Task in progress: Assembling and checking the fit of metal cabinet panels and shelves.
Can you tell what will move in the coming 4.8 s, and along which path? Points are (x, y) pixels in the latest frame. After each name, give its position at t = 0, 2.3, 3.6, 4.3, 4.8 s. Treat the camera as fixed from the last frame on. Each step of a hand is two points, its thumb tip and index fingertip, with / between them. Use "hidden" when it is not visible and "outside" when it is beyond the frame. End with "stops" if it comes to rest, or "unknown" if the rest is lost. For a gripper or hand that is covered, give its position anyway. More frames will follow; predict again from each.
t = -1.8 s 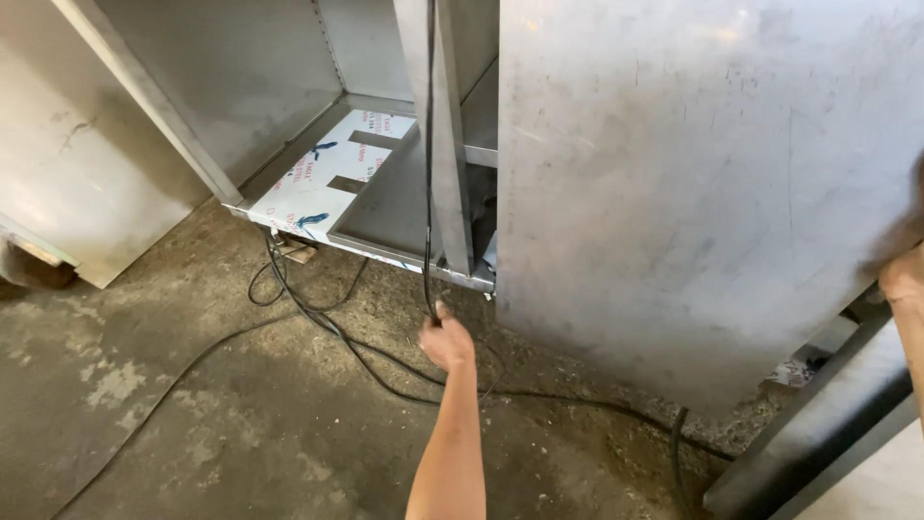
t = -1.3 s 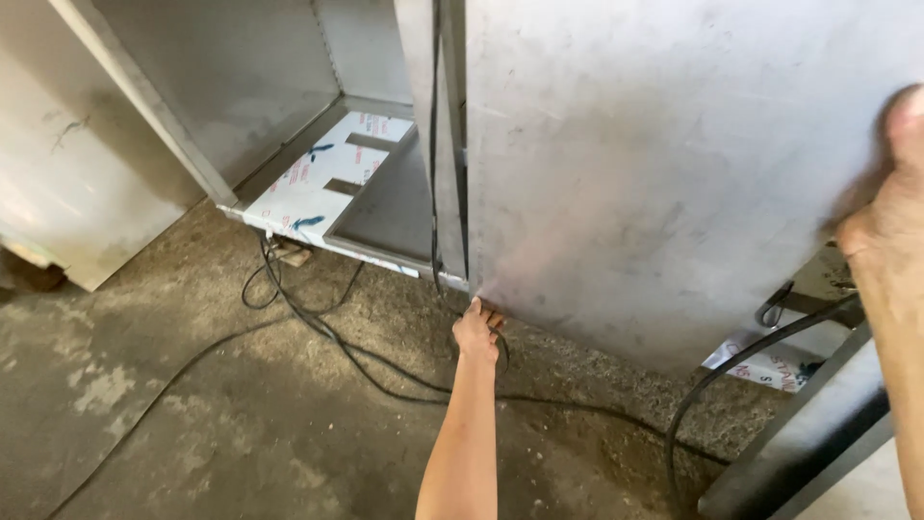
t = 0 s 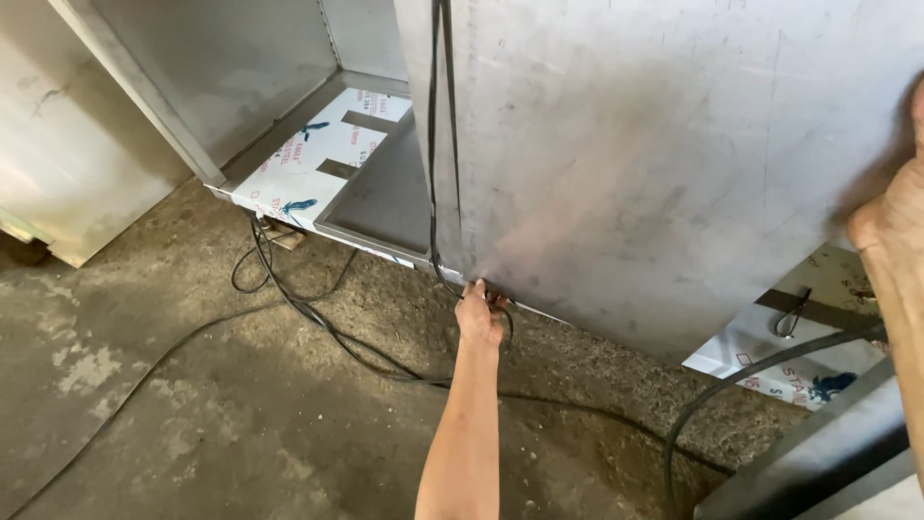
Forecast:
stainless steel door panel: (664, 152) (729, 181) (657, 131) (627, 171) (634, 169)
left hand: (480, 281)/(484, 272) (505, 265)/(529, 273) (482, 274)/(498, 292) (508, 263)/(478, 288) (506, 255)/(481, 276)
right hand: (885, 110)/(864, 107) outside (801, 154)/(839, 137) (749, 149)/(824, 126) (811, 164)/(873, 149)

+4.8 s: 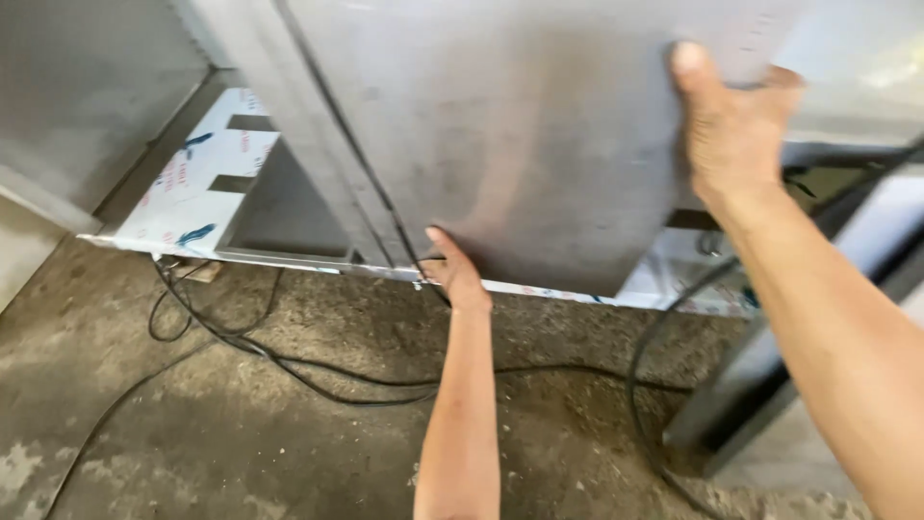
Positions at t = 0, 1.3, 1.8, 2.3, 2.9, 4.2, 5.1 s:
stainless steel door panel: (534, 108) (462, 89) (528, 71) (509, 78) (519, 89) (531, 113) (550, 147)
left hand: (432, 228)/(417, 256) (586, 255)/(565, 276) (581, 259)/(483, 271) (808, 141)/(777, 14) (768, 111)/(753, 6) (744, 11)/outside (510, 254)/(466, 241)
right hand: (694, 63)/(753, 37) (639, 225)/(650, 198) (606, 227)/(621, 205) (627, 227)/(624, 208) (640, 199)/(634, 180) (635, 194)/(622, 180) (706, 147)/(721, 125)

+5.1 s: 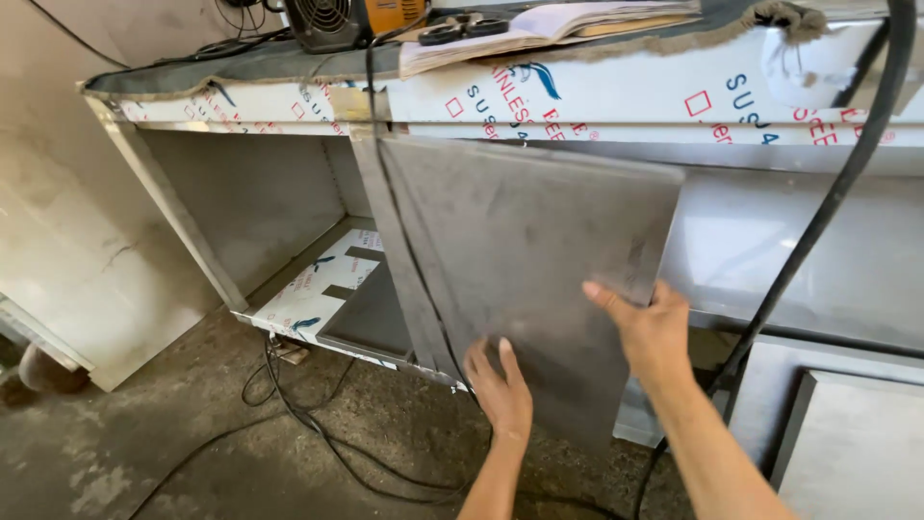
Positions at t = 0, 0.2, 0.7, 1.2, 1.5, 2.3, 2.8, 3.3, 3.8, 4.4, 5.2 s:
stainless steel door panel: (527, 282) (503, 306) (481, 361) (474, 348) (473, 344) (466, 352) (458, 349) (468, 359) (472, 334) (507, 370) (580, 406)
left hand: (504, 343)/(482, 336) (514, 306)/(469, 269) (524, 371)/(463, 295) (510, 366)/(440, 308) (512, 367)/(439, 310) (507, 375)/(405, 320) (490, 373)/(393, 327) (483, 380)/(396, 322) (507, 362)/(437, 312) (585, 384)/(482, 328) (493, 172)/(472, 146)
right hand: (588, 288)/(608, 280) (552, 360)/(573, 354) (495, 461)/(508, 440) (518, 357)/(511, 331) (503, 354)/(497, 340) (517, 351)/(520, 339) (511, 382)/(512, 364) (504, 377)/(500, 354) (500, 344)/(495, 323) (537, 413)/(540, 383) (646, 390)/(648, 361)

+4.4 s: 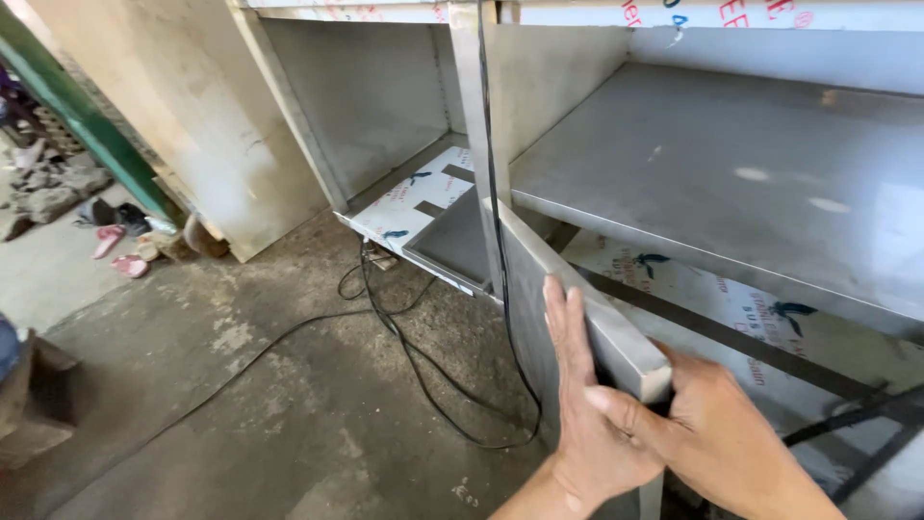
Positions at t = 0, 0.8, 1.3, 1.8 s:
stainless steel door panel: (577, 347) (662, 402) (667, 387) (668, 401)
left hand: (679, 393)/(554, 293) (617, 85)/(596, 47) (632, 2)/(745, 3) outside/(811, 9)
right hand: (604, 405)/(617, 367) (763, 411)/(778, 375) (757, 434)/(764, 409) (737, 442)/(746, 403)

